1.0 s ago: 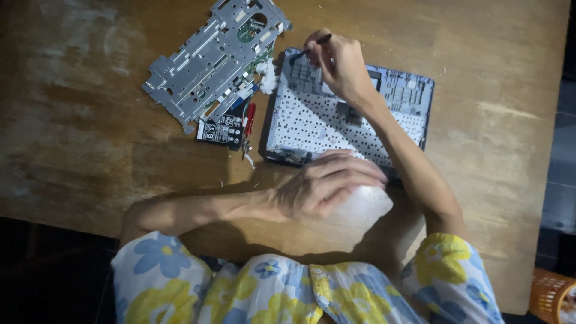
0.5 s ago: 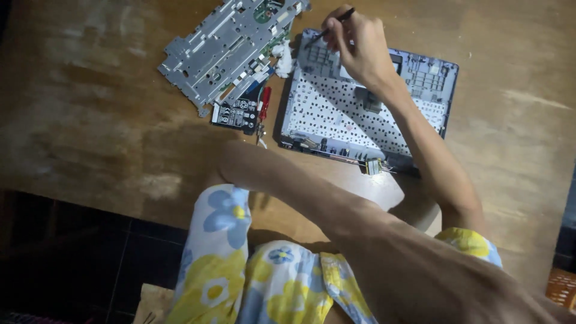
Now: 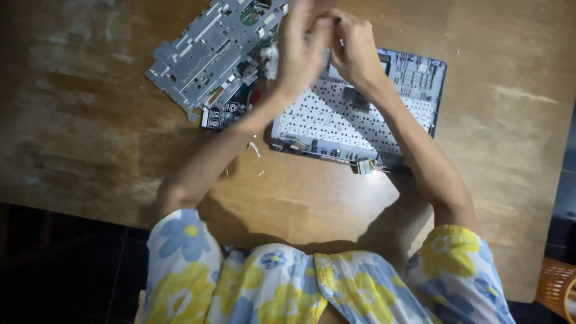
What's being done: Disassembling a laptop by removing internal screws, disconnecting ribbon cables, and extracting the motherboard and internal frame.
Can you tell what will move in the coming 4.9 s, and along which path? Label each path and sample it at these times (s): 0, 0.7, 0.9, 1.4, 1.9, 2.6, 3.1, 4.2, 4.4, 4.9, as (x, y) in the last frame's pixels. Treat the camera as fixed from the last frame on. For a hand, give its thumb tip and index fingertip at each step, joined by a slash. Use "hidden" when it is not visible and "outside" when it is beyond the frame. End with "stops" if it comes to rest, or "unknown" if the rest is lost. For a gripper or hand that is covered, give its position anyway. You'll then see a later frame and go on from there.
thin black brush: (335, 22) (315, 23) (316, 29) (304, 25) (299, 26) (308, 21) (305, 36) (320, 29) (325, 27) (319, 21)
left hand: (327, 25)/(337, 2) (288, 52)/(280, 6) (287, 53)/(281, 6) (290, 47)/(279, 6) (292, 42)/(278, 7) (292, 51)/(282, 8) stops
right hand: (330, 40)/(337, 43) (317, 20)/(311, 26) (318, 22)/(314, 29) (300, 19)/(305, 31) (293, 23)/(300, 34) (304, 20)/(309, 30) (302, 31)/(307, 40) (317, 27)/(324, 35) (322, 21)/(329, 31) (320, 15)/(318, 24)

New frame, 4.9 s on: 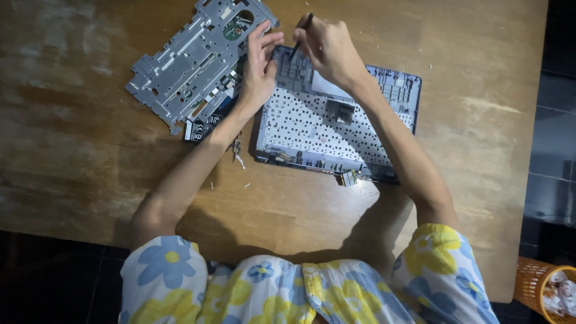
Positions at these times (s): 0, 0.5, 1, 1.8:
thin black brush: (301, 38) (315, 40) (315, 43) (325, 44)
right hand: (302, 32)/(300, 40) (316, 31)/(314, 40) (314, 36)/(312, 44) (325, 37)/(324, 47)

